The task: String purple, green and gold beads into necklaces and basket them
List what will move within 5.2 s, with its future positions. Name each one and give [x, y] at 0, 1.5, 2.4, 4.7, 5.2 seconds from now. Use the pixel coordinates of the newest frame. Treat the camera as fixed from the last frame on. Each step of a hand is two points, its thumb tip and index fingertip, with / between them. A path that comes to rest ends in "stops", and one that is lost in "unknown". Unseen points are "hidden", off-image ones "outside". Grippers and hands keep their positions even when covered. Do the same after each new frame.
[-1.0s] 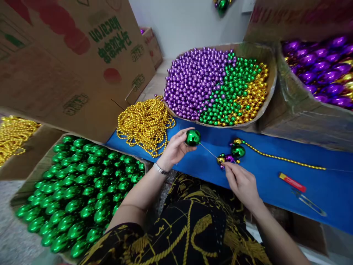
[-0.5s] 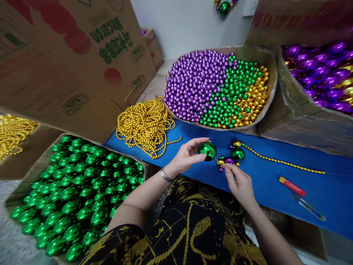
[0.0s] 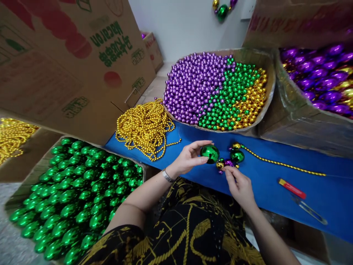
long beading needle: [223, 164] [248, 158] [223, 174] hidden hidden
partly strung bead necklace: [237, 155] [237, 155] [237, 155] [234, 147] [232, 146]
large green bead: [210, 154] [254, 157] [220, 171] [207, 155] [210, 155]
small gold bead: hidden [234, 128] [215, 165] hidden hidden
left hand: [209, 160]/[212, 143] [239, 127]/[238, 124] [218, 161]/[218, 161] [217, 168]/[222, 167] [211, 162]/[215, 160]
right hand: [227, 172]/[222, 169] [254, 172]/[248, 169] [227, 179]/[224, 173] unknown

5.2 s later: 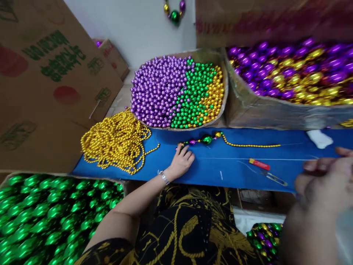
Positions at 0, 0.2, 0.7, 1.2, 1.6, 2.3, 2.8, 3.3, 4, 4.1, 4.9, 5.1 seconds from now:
long beading needle: hidden hidden [275, 147] [244, 145] [228, 147] [223, 152] [221, 153] [221, 150] [220, 145] [220, 145] [221, 147] [222, 148]
purple oval bead: hidden hidden [268, 87] [234, 112] [208, 127] [210, 138] [208, 140] [218, 146] [222, 149] stops
left hand: [192, 159]/[195, 156] [206, 149]/[208, 141] [265, 94]/[261, 91] [232, 105]/[231, 105] [207, 121]/[210, 120] [214, 142]/[213, 131] [211, 145]/[211, 134] [209, 138]/[212, 129] [204, 121]/[205, 121] [205, 125]/[206, 123] [205, 128]/[208, 124] [208, 129]/[211, 124]

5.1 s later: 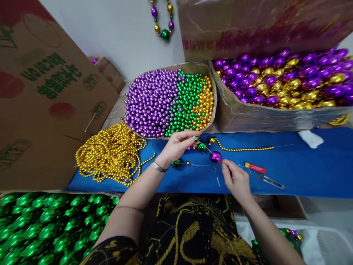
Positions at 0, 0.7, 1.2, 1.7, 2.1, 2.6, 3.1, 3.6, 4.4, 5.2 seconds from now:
long beading needle: [215, 155] [236, 152] [232, 155] [212, 159] [211, 160] [210, 161] [209, 162] [207, 162] [207, 161] [206, 158]
purple oval bead: [216, 157] [237, 153] [233, 158] [213, 160] [211, 161] [210, 162] [209, 162] [207, 162] stops
small green bead: [196, 138] [235, 147] [231, 151] [208, 154] [206, 155] [206, 157] [204, 158] [202, 157] [204, 157] [202, 154]
gold oval bead: hidden hidden [237, 105] [192, 134] [188, 136] [195, 148] [191, 148] [193, 151] [200, 150] [196, 147]
left hand: [197, 138]/[200, 133] [269, 85]/[273, 79] [238, 100]/[240, 96] [188, 130]/[192, 128] [184, 133]/[190, 130] [195, 152]/[196, 141] [191, 152]/[192, 142] [194, 156]/[195, 144] [174, 120]/[177, 123] [184, 135]/[186, 134]
right hand: [223, 166]/[219, 162] [239, 161]/[235, 163] [236, 166]/[231, 165] [219, 169]/[216, 166] [217, 169]/[214, 167] [216, 169]/[212, 166] [215, 170]/[212, 166] [212, 170]/[210, 167] stops

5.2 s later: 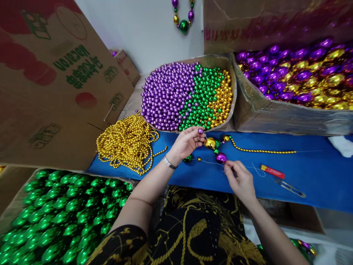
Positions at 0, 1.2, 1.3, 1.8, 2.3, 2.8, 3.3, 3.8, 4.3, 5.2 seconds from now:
long beading needle: [220, 156] [215, 155] [214, 149] [222, 146] [201, 161] [201, 162] [203, 159] [205, 162] [206, 163] [222, 155]
gold oval bead: [210, 144] [214, 164] stops
small purple bead: [200, 131] [211, 143] [212, 147] [219, 168] stops
large green bead: hidden hidden hidden [111, 196] [133, 155] [177, 145] [179, 154] [181, 157] [186, 157] [225, 156]
left hand: [200, 130]/[202, 129] [199, 145]/[202, 141] [167, 151]/[168, 145] [120, 194]/[117, 192] [129, 160]/[126, 152] [175, 145]/[176, 140] [182, 163]/[181, 143] [183, 167]/[183, 147] [187, 163]/[190, 147] [222, 112]/[223, 114]
right hand: [226, 166]/[224, 165] [219, 158]/[214, 158] [220, 158]/[217, 161] [225, 157]/[221, 158] [211, 171]/[207, 168] [214, 174]/[209, 171] [218, 170]/[212, 165] [218, 168]/[212, 164] [216, 170]/[211, 166] [231, 166]/[228, 167]

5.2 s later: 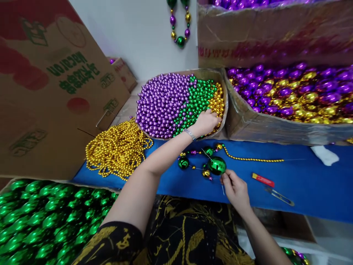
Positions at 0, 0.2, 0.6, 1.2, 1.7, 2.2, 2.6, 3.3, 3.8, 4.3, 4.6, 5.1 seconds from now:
long beading needle: [215, 163] [219, 163] [223, 160] [222, 159] [223, 162] [238, 170] [236, 172] [275, 169] [315, 167] [287, 167] [266, 164] [251, 158]
large green bead: [217, 166] [221, 166] [225, 163] [224, 162] [224, 164] [230, 170] [230, 176] [204, 167] stops
small gold bead: hidden hidden hidden [205, 138] [207, 143] hidden hidden [218, 169] [212, 165] stops
purple oval bead: hidden hidden hidden hidden hidden hidden hidden hidden hidden hidden [260, 106] [235, 126]
left hand: [215, 122]/[216, 124] [218, 122]/[217, 125] [209, 118]/[212, 119] [208, 140]/[207, 136] [215, 151]/[211, 142] [238, 169]/[239, 168] [239, 170]/[242, 160] [203, 171]/[208, 160] [246, 150]/[244, 141] [270, 114]/[279, 111] [267, 101]/[270, 99] [234, 121]/[240, 121]
right hand: [223, 175]/[221, 176] [228, 175]/[225, 177] [231, 174]/[228, 175] [231, 173]/[227, 172] [231, 175]/[229, 172] [240, 176]/[238, 168] [240, 173]/[234, 171] outside [306, 178]/[291, 171] [282, 183]/[271, 175] [266, 179]/[256, 171] [256, 177]/[249, 170]

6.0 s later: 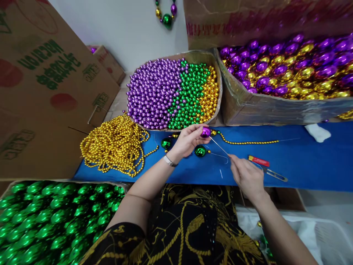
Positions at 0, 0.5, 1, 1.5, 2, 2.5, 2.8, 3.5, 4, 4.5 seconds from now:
long beading needle: [222, 149] [219, 151] [217, 151] [221, 149] [227, 147] [226, 148] [225, 148] [223, 149] [235, 147] [249, 146]
purple oval bead: [205, 132] [204, 138] [206, 142] [220, 148] [228, 148] [227, 148] [226, 148] [223, 150] [236, 149] [251, 149]
small green bead: hidden hidden hidden hidden hidden hidden hidden [207, 127] [232, 140] [247, 141]
left hand: [205, 129]/[208, 127] [204, 137]/[206, 132] [209, 146]/[211, 138] [207, 139]/[209, 134] [208, 105]/[210, 107] [199, 113]/[200, 115] [202, 111]/[204, 113] [208, 126]/[207, 124] [239, 121]/[244, 106] [257, 74]/[259, 73]
right hand: [232, 162]/[227, 155] [226, 160]/[223, 155] [220, 158]/[218, 154] [224, 157]/[221, 153] [231, 158]/[228, 153] [232, 158]/[228, 153] [230, 158]/[227, 153] [228, 160]/[224, 155] [238, 157]/[233, 155] [255, 157]/[249, 154]

